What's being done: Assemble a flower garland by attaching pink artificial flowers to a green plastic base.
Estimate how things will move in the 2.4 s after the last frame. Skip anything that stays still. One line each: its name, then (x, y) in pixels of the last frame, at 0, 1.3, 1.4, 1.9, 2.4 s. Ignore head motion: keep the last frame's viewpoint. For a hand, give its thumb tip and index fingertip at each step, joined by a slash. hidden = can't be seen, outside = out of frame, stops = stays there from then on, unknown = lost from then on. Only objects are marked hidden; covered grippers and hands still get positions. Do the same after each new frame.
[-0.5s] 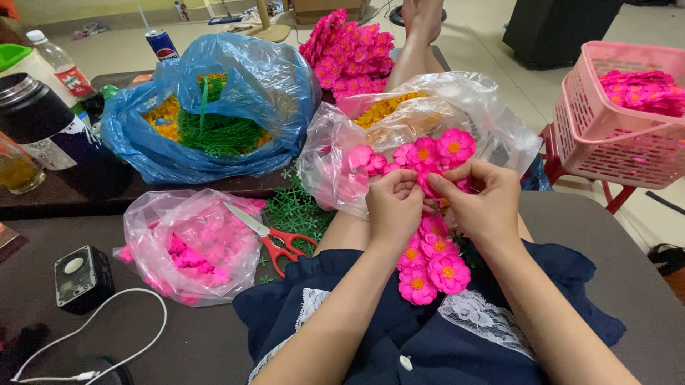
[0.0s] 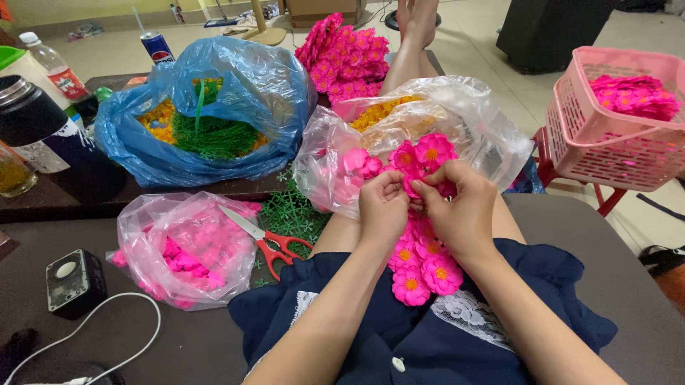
pink flower garland on green plastic base: (422, 225) (431, 190) (432, 191) (343, 181) (355, 179)
left hand: (408, 187)/(412, 179) (410, 150)/(396, 154) (426, 164)/(409, 159) (335, 162)/(310, 151) (351, 161)/(316, 133)
right hand: (416, 181)/(425, 176) (487, 142)/(484, 136) (485, 137)/(475, 129) (458, 178)/(458, 164) (460, 167)/(462, 165)

